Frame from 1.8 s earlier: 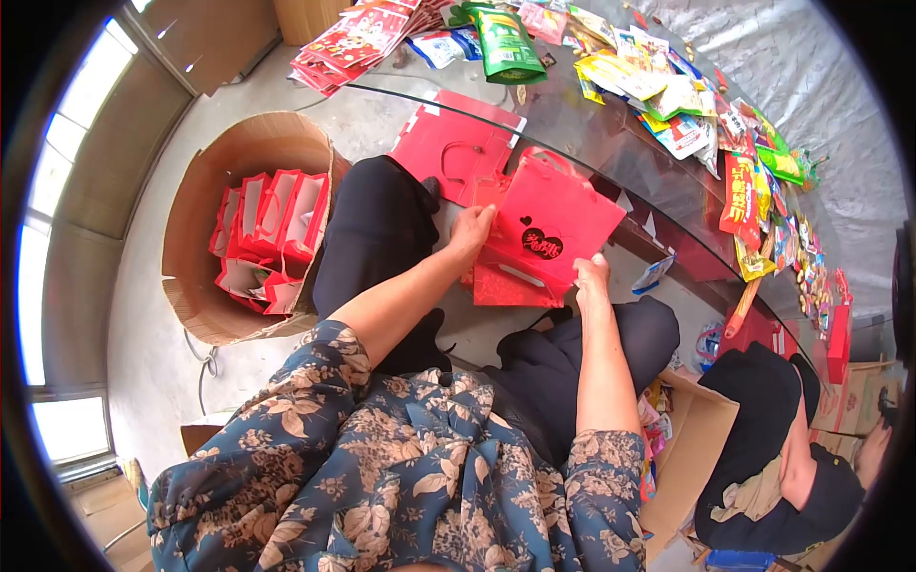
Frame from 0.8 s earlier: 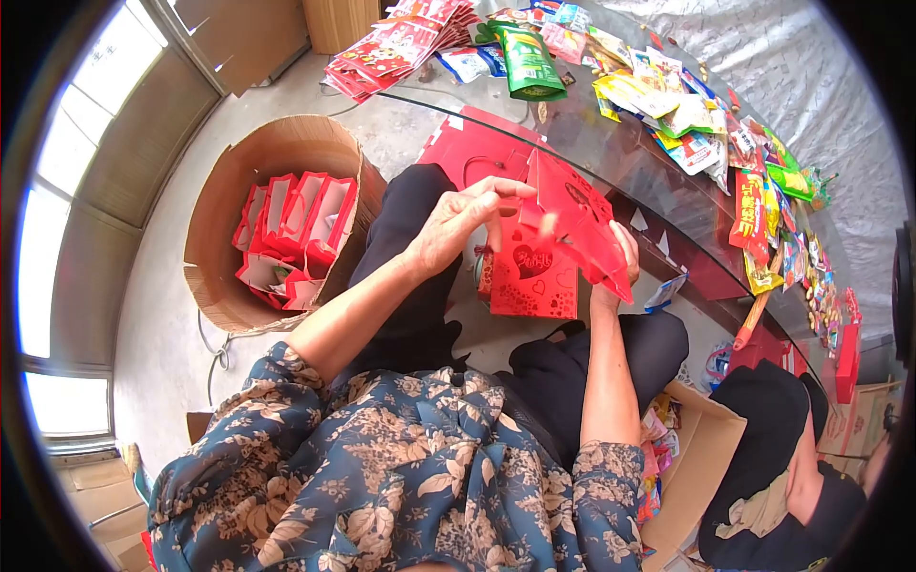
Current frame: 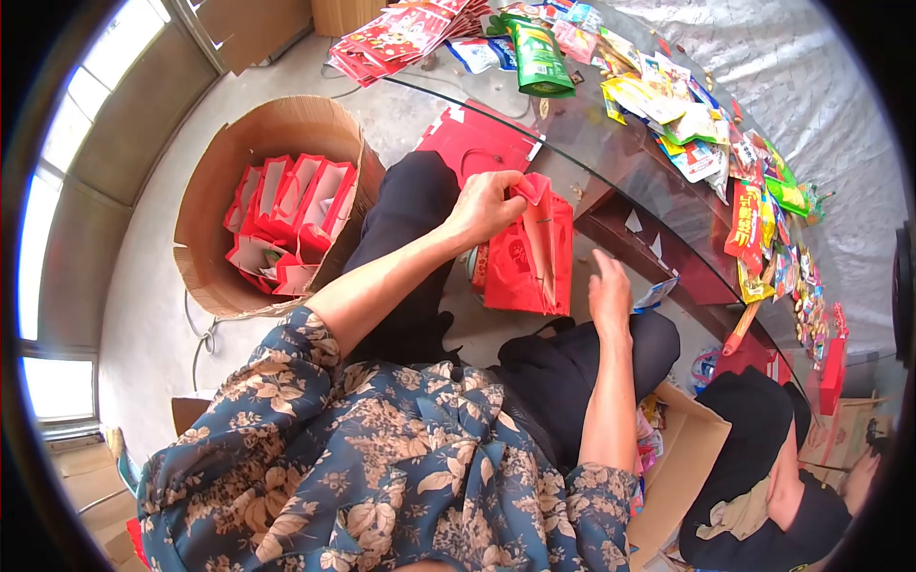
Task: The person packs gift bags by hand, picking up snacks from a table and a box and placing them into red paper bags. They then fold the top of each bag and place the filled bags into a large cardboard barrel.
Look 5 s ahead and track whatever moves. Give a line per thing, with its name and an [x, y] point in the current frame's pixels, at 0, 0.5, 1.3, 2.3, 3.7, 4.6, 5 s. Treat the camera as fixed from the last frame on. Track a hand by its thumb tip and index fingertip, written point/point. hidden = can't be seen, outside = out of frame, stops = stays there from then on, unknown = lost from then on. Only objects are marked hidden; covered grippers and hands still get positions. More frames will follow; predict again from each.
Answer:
red paper gift bag with heart print: [544, 243] [519, 187] [573, 275] [580, 291] [570, 270] [567, 257] [576, 252]
left hand: [518, 200]/[526, 194] [519, 217]/[535, 189] [565, 214]/[562, 161] [512, 165]/[539, 196] [542, 304]/[544, 285] [543, 287]/[550, 277] [553, 290]/[554, 279]
right hand: [597, 270]/[598, 249] [557, 243]/[560, 222] [566, 274]/[555, 267] [571, 299]/[560, 288] [606, 273]/[602, 274] [596, 281]/[593, 269] [641, 285]/[645, 271]

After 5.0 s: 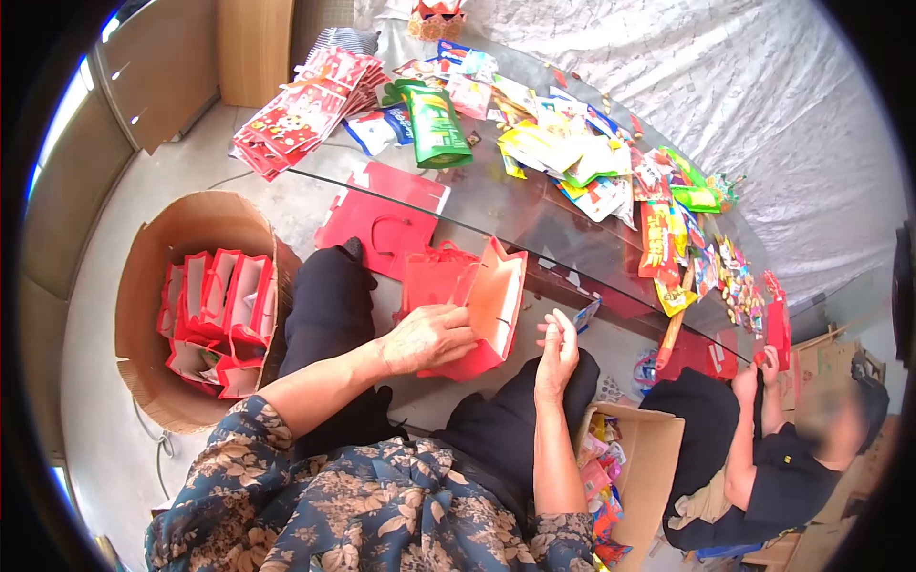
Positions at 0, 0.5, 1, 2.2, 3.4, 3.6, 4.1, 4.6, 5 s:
pale yellow and white snack packet: [560, 152] [560, 152] [560, 152] [526, 254] hidden hidden hidden hidden hidden
yellow snack packet: [527, 144] [527, 144] [527, 144] [527, 144] [558, 200] [562, 273] [525, 280] hidden hidden
right hand: [554, 325]/[557, 310] [556, 249]/[560, 225] [541, 187]/[548, 162] [566, 290]/[557, 265] [592, 222]/[585, 204] [605, 279]/[593, 255] [577, 302]/[560, 281] [543, 247]/[540, 229] [543, 199]/[545, 183]

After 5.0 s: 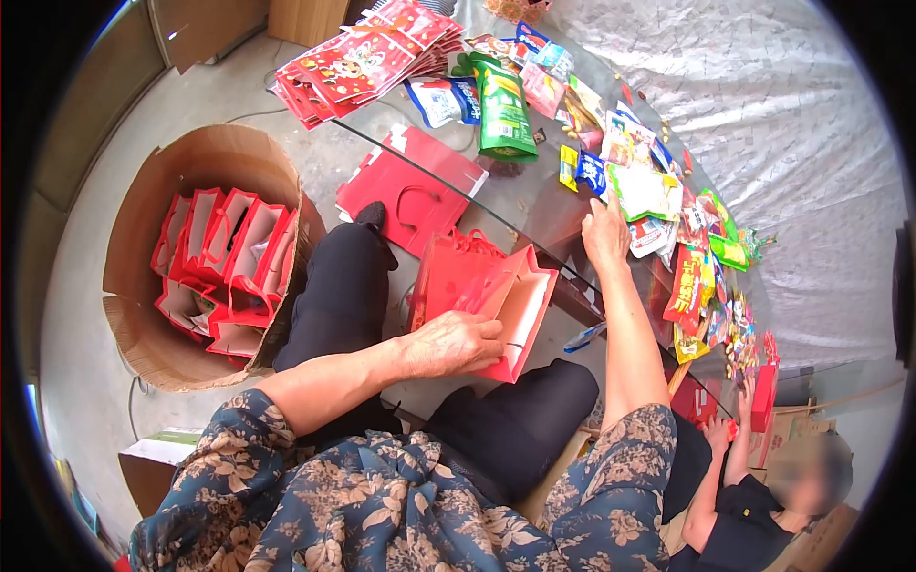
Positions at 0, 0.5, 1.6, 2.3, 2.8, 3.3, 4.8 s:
blue and white snack packet: [593, 173] [609, 162] [538, 351] [505, 339] [510, 339] [513, 333] [510, 329]
light green and white snack pouch: [640, 190] [640, 190] [640, 190] [640, 190] [640, 190] [640, 190] [597, 187]
left hand: [489, 362]/[491, 352] [489, 361]/[496, 352] [473, 377]/[482, 369] [478, 367]/[488, 358] [483, 365]/[489, 356] stops
right hand: [592, 218]/[598, 201] [620, 208]/[623, 188] [558, 330]/[553, 321] [568, 307]/[565, 308] [648, 322]/[648, 315] [659, 277]/[664, 273] [589, 218]/[591, 194]

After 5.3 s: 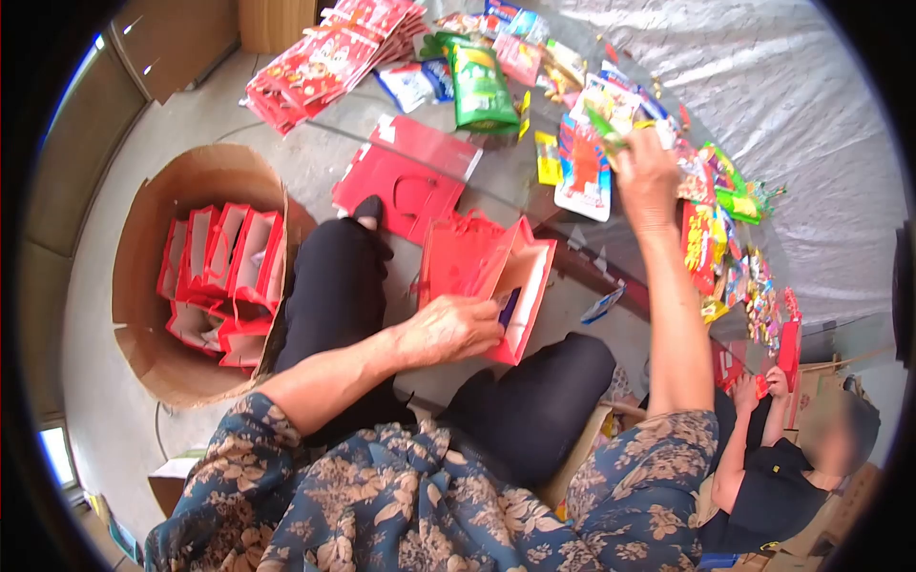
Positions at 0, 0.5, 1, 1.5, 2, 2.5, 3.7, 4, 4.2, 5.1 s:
red paper gift bag with heart print: [515, 290] [501, 304] [510, 298] [504, 294] [503, 299] [512, 293] [504, 296] stops
blue and white snack packet: [510, 306] [502, 325] [507, 319] hidden hidden hidden hidden hidden hidden hidden
light green and white snack pouch: [607, 129] [564, 278] [499, 286] [494, 281] hidden hidden hidden hidden hidden hidden
left hand: [487, 345]/[493, 336] [477, 354]/[486, 344] [479, 351]/[487, 338] [473, 338]/[481, 329] [473, 354]/[470, 347] [489, 344]/[501, 329] [493, 349]/[504, 341] stops
right hand: [627, 151]/[631, 143] [599, 298]/[605, 294] [545, 305]/[555, 310] [543, 294]/[541, 293] [504, 316]/[509, 303] [486, 328]/[488, 311] [487, 326]/[488, 323] stops

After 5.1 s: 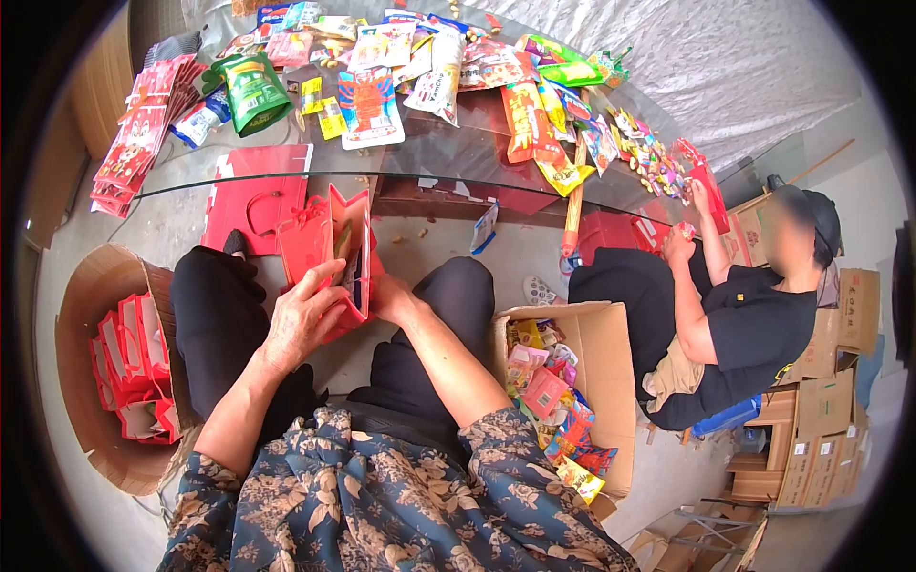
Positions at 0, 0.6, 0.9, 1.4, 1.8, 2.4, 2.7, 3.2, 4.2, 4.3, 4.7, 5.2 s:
red paper gift bag with heart print: [348, 260] [361, 252] [348, 252] [245, 269] [82, 239] [57, 310] [73, 318] stops
left hand: [338, 309]/[342, 295] [331, 311]/[332, 300] [328, 311]/[325, 306] [183, 304]/[172, 288] unknown
right hand: [357, 298]/[358, 292] [345, 297]/[340, 277] [355, 290]/[352, 278] [362, 300]/[363, 291] [372, 299]/[374, 295] [378, 294]/[377, 291] [378, 292]/[378, 290] [378, 291]/[377, 289] [362, 293]/[365, 288] [361, 293]/[363, 287] [355, 289]/[359, 285] [494, 279]/[488, 268]

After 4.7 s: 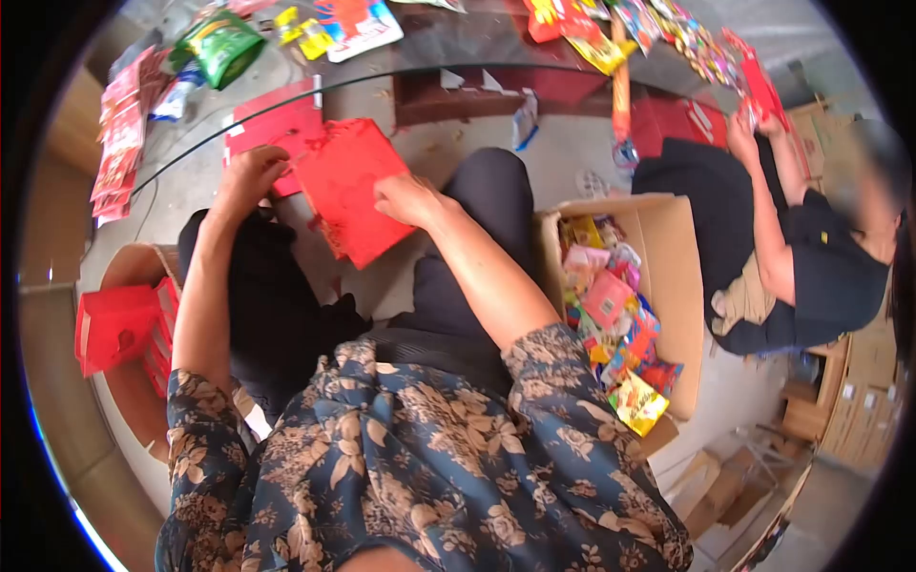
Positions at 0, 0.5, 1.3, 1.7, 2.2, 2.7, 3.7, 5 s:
handful of white, blue and pink snack packets: hidden hidden hidden hidden hidden hidden [660, 248] [435, 29]
left hand: [282, 165]/[284, 154] [294, 165]/[295, 157] [297, 169]/[301, 157] [301, 169]/[305, 157] [308, 171]/[310, 157] [310, 172]/[312, 159] [311, 184]/[310, 167] [320, 179]/[318, 160]
right hand: [380, 206]/[384, 201] [530, 169]/[521, 157] [554, 248]/[568, 233] [548, 223]/[549, 240] [548, 219]/[547, 220] [545, 236]/[554, 236] [689, 242]/[686, 237] [450, 23]/[463, 6]

